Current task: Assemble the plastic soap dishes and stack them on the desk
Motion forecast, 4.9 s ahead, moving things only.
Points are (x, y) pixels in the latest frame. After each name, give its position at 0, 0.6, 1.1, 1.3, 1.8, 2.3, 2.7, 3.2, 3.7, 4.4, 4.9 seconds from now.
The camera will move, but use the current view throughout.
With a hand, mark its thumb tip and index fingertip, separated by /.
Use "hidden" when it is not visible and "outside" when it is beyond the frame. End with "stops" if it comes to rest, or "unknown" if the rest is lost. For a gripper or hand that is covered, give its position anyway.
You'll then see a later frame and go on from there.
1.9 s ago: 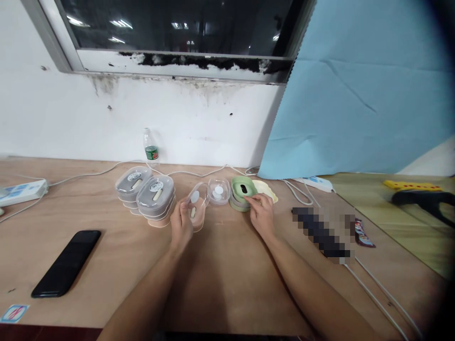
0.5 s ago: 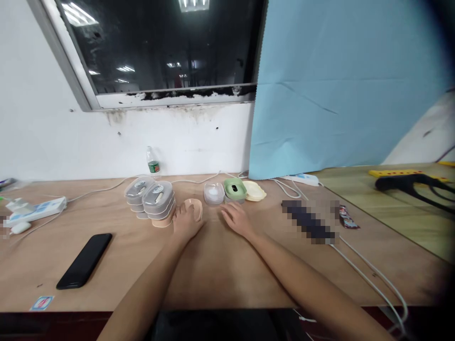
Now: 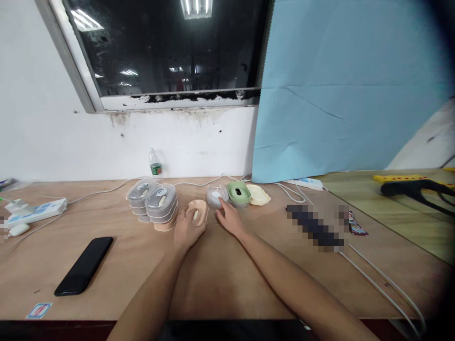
peach soap dish body: (197, 212) (201, 207) (192, 203) (196, 202) (198, 205) (223, 184) (236, 186) stops
cream drain tray: hidden hidden (241, 180) (274, 174) (255, 191) (260, 190) stops
clear plastic lid: (161, 197) (161, 197) (161, 197) (161, 197) (161, 197) (161, 197) (161, 196) (163, 194) (208, 209) (219, 223) (218, 223)
gray soap dish body: (161, 205) (161, 205) (161, 205) (161, 205) (161, 205) (161, 205) (162, 203) (163, 201) (209, 215) (220, 229) (219, 229)
left hand: (204, 222)/(197, 209) (203, 216)/(199, 203) (194, 212)/(192, 199) (197, 213)/(195, 201) (198, 213)/(198, 202) (202, 215)/(200, 201) (169, 201)/(156, 194) (173, 203)/(157, 194) (211, 224)/(203, 208) (219, 240)/(214, 216) (220, 243)/(215, 216)
right hand: (218, 210)/(217, 198) (207, 232)/(205, 231) (245, 203)/(242, 202) (273, 193)/(270, 188) (267, 197)/(264, 190) (227, 208)/(219, 203) (239, 197)/(237, 194) (239, 199)/(241, 189) (244, 196)/(242, 192) (236, 199)/(242, 189) (237, 199)/(242, 197)

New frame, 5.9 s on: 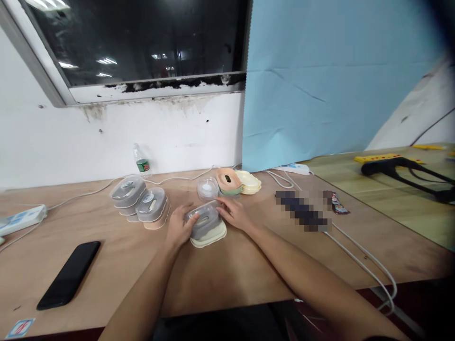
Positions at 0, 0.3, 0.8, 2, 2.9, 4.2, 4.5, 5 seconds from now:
clear plastic lid: (203, 214) (216, 206) (189, 188) (208, 186) stops
gray soap dish body: (205, 224) (213, 225) (213, 225) (210, 224) (252, 178) (229, 176) stops
cream drain tray: (209, 237) (209, 237) (209, 237) (214, 237) (210, 231) (207, 220) (207, 219) (264, 171)
left hand: (197, 214)/(197, 208) (208, 220)/(214, 210) (195, 199)/(193, 198) (209, 237)/(200, 209) (211, 239)/(207, 218) (207, 233)/(204, 212) (201, 231)/(203, 214) (162, 203)/(156, 200)
right hand: (218, 209)/(215, 200) (231, 196)/(229, 198) (233, 196)/(227, 196) (217, 208)/(215, 207) (268, 177)/(265, 176) (229, 203)/(227, 189) (222, 209)/(222, 206) (272, 179)/(270, 185)

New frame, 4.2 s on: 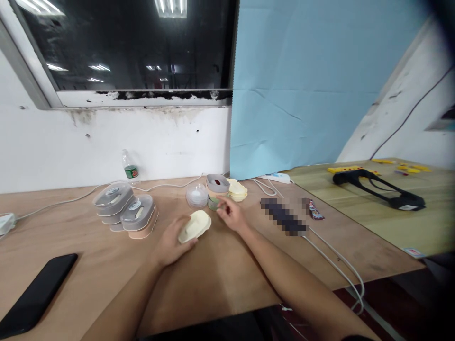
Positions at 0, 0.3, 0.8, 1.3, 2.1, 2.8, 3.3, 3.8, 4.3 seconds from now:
cream drain tray: (195, 226) (195, 225) (249, 179) (237, 187) stops
clear plastic lid: (137, 209) (137, 209) (141, 205) (141, 206) (145, 205) (188, 221) (187, 221) (185, 212) (190, 194)
gray soap dish body: (139, 217) (139, 217) (142, 212) (143, 212) (146, 211) (189, 227) (188, 228) (186, 229) hidden
left hand: (194, 240)/(192, 218) (187, 238)/(191, 220) (149, 210)/(143, 206) (150, 212)/(140, 206) (154, 213)/(144, 205) (191, 238)/(183, 214) (187, 230)/(182, 213) (171, 213)/(167, 203) (199, 211)/(202, 203)
right hand: (216, 208)/(215, 195) (210, 215)/(209, 212) (257, 186)/(254, 192) (246, 190)/(247, 198) (244, 188)/(244, 196) (211, 213)/(213, 217) (204, 216)/(203, 212) (200, 212)/(200, 215) (193, 223)/(194, 207)

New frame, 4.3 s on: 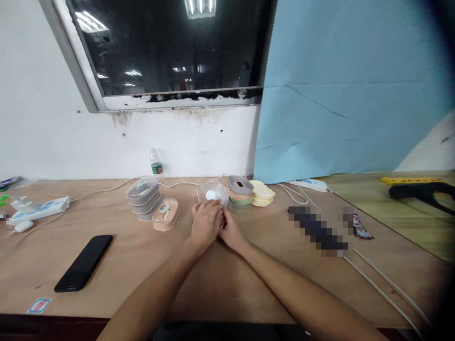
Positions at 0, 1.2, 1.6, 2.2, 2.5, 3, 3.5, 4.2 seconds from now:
gray soap dish body: hidden (210, 225) (207, 215) (195, 207) (192, 205) (198, 210) (203, 214) hidden
cream drain tray: hidden hidden hidden (251, 187) (279, 180) (264, 189) stops
left hand: (221, 212)/(224, 205) (211, 241)/(206, 213) (203, 223)/(205, 222) unknown
right hand: (213, 223)/(215, 207) (213, 232)/(213, 215) (225, 215)/(225, 210) (262, 200)/(269, 190) (283, 195)/(293, 191) (270, 193)/(278, 191) (259, 200)/(261, 193) unknown

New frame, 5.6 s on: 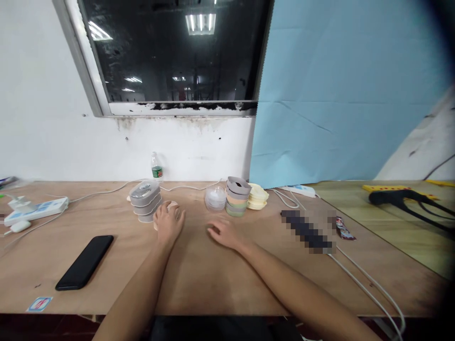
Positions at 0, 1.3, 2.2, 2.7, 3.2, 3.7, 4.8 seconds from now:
clear plastic lid: (169, 207) (169, 210) (195, 218) (187, 209) (208, 191) (217, 193) (216, 194)
peach soap dish body: (168, 214) (171, 215) (198, 221) (198, 224) (203, 222) (201, 225) (207, 225)
left hand: (183, 211)/(180, 207) (177, 218)/(175, 209) (194, 225)/(191, 212) (187, 216)/(186, 207) (196, 188)/(194, 183) (216, 187)/(207, 183) (207, 228)/(206, 215)
right hand: (210, 228)/(207, 223) (201, 243)/(201, 222) (203, 239)/(200, 224) (207, 228)/(205, 228) (208, 231)/(206, 228) (208, 232)/(207, 227) (219, 217)/(216, 214)

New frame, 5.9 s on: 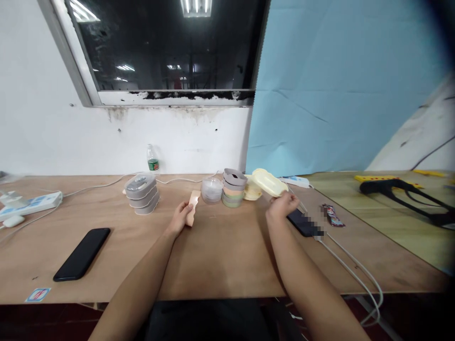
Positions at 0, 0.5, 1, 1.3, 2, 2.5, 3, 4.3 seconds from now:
peach soap dish body: (193, 208) (194, 210) (195, 210) (195, 210) (196, 210) (195, 210) (195, 208) (202, 213)
cream drain tray: (269, 183) (258, 184) (258, 182) (256, 181) stops
left hand: (193, 204)/(194, 204) (195, 206)/(196, 206) (196, 207)/(197, 205) (196, 207)/(197, 204) (197, 207)/(198, 204) (196, 207)/(197, 204) (190, 201)/(199, 202) (198, 205)/(207, 210)
right hand: (284, 191)/(288, 195) (266, 186)/(274, 186) (263, 185)/(272, 183) (253, 185)/(263, 178) (247, 188)/(253, 182) (253, 184)/(254, 180) (233, 202)/(234, 195) (257, 184)/(262, 179)

